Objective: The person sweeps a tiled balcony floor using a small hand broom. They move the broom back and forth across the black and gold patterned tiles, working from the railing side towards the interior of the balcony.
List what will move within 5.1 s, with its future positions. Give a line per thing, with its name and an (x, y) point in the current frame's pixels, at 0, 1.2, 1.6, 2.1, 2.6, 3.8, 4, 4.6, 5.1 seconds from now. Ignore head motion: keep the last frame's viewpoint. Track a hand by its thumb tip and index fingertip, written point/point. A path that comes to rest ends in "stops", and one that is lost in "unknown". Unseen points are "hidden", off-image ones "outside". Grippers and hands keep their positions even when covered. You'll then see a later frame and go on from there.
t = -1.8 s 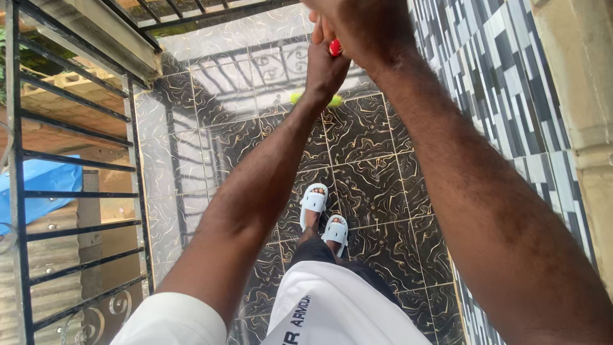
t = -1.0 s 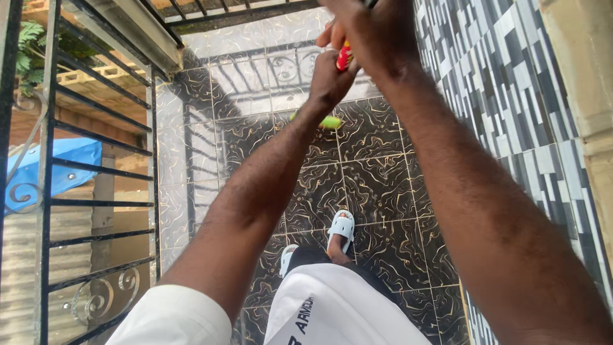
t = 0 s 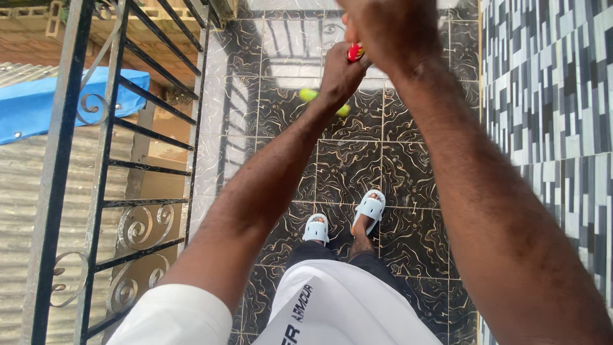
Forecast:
red-handled broom with green head: (343, 73) (286, 116) (216, 144) (207, 136) (203, 123) (142, 105) (144, 93) (74, 82) (66, 100)
left hand: (381, 48)/(368, 64) (307, 98)/(306, 100) (237, 97)/(234, 121) (225, 110)/(224, 114) (213, 88)/(209, 109) (175, 67)/(174, 59) (168, 77)/(172, 77) (110, 52)/(115, 63) (102, 86)/(97, 79)
right hand: (348, 0)/(361, 11) (260, 74)/(275, 84) (164, 41)/(185, 63) (150, 100)/(167, 105) unknown

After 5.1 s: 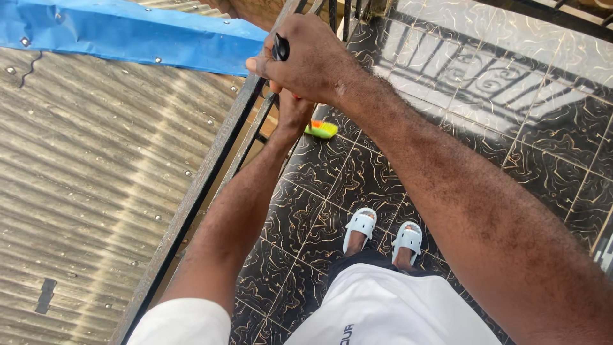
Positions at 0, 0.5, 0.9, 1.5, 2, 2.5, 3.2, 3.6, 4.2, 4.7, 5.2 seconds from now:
red-handled broom with green head: (302, 101) (276, 193) (312, 175) (404, 118) (392, 214) (565, 177) (552, 167) (579, 181) outside outside outside
left hand: (317, 87)/(314, 78) (287, 177)/(282, 190) (329, 152)/(316, 168) (411, 107)/(409, 100) (392, 192)/(385, 205) (543, 136)/(527, 153) (550, 148)/(534, 153) (568, 158)/(543, 174) outside outside outside
right hand: (254, 67)/(275, 78) (241, 139)/(257, 151) (278, 82)/(301, 105) (390, 69)/(404, 87) (397, 150)/(405, 164) outside (600, 99)/(604, 123) outside outside outside outside

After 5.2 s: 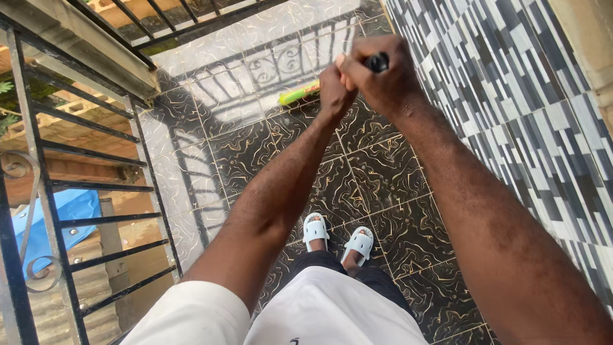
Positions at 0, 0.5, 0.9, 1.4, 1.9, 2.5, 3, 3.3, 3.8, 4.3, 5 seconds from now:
red-handled broom with green head: (335, 80) (444, 143) (484, 85) (494, 62) (525, 76) outside (602, 94) outside outside (609, 144) (604, 209)
left hand: (358, 64)/(353, 69) (461, 105)/(456, 128) (488, 64)/(479, 54) (506, 56)/(480, 77) (547, 70)/(515, 92) outside/(553, 14) (602, 113)/(579, 119) outside outside (600, 140)/(585, 142) (592, 173)/(573, 180)
right hand: (345, 52)/(352, 68) (421, 40)/(433, 55) (504, 6)/(501, 13) (534, 6)/(535, 23) outside outside outside outside outside outside outside

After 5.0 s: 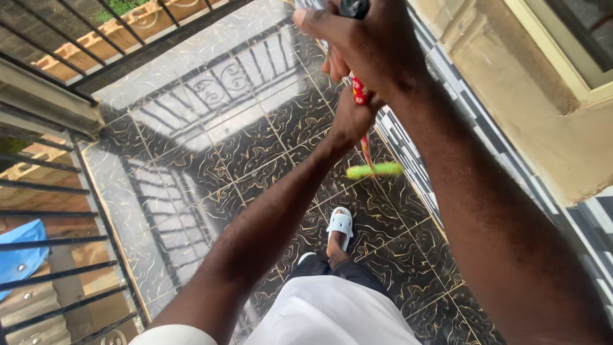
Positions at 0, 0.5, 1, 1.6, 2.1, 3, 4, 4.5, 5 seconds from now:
red-handled broom with green head: (362, 113) (298, 149) (322, 219) (249, 174) (289, 257) (174, 335) outside outside outside
left hand: (386, 95)/(379, 106) (328, 137)/(318, 140) (347, 182)/(340, 203) (276, 154)/(274, 150) (318, 231)/(314, 238) (213, 281)/(202, 268) outside outside outside
right hand: (310, 24)/(333, 39) (294, 126)/(302, 138) (253, 139)/(269, 146) (234, 181)/(246, 194) (252, 233)/(259, 235) outside outside outside outside

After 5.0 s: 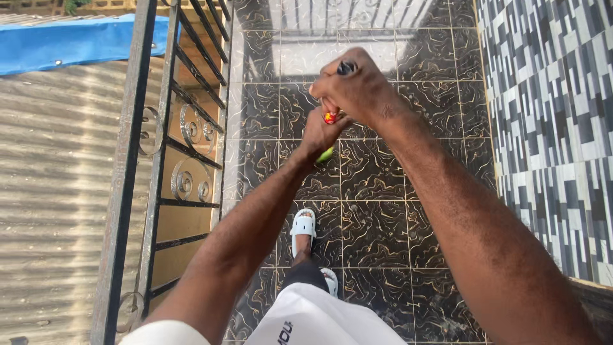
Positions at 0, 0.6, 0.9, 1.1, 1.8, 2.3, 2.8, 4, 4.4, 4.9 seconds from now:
red-handled broom with green head: (328, 123) (372, 177) (316, 107) (301, 99) (354, 103) (304, 110) (272, 217) (173, 304) outside (291, 322)
left hand: (352, 122)/(342, 129) (398, 155)/(393, 166) (340, 98)/(333, 98) (323, 86)/(319, 98) (383, 90)/(374, 105) (319, 99)/(314, 94) (279, 187)/(273, 204) (190, 273)/(176, 263) (210, 335)/outside (309, 258)/(302, 273)
right hand: (320, 95)/(329, 109) (309, 81)/(334, 100) (298, 71)/(309, 90) (297, 66)/(307, 85) (294, 3)/(317, 25) (296, 104)/(307, 107) (230, 188)/(239, 191) (92, 343)/(123, 327) outside (241, 323)/(274, 335)

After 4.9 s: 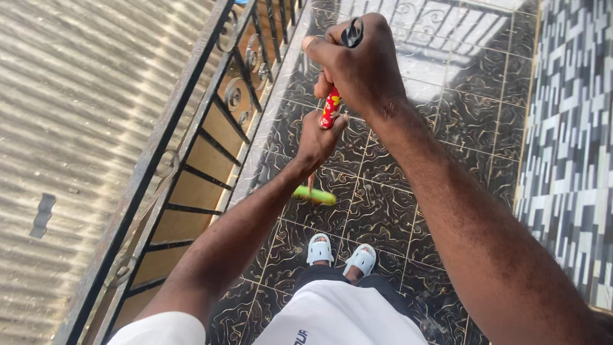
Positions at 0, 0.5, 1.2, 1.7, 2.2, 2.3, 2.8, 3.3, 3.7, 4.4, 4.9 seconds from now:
red-handled broom with green head: (323, 137) (413, 178) (537, 226) (571, 204) outside outside outside outside outside outside outside
left hand: (344, 119)/(334, 135) (432, 171)/(420, 176) (542, 192)/(521, 208) (591, 207)/(554, 211) outside outside outside outside outside outside outside
right hand: (313, 48)/(328, 77) (417, 137)/(426, 150) outside outside outside outside outside outside outside outside outside

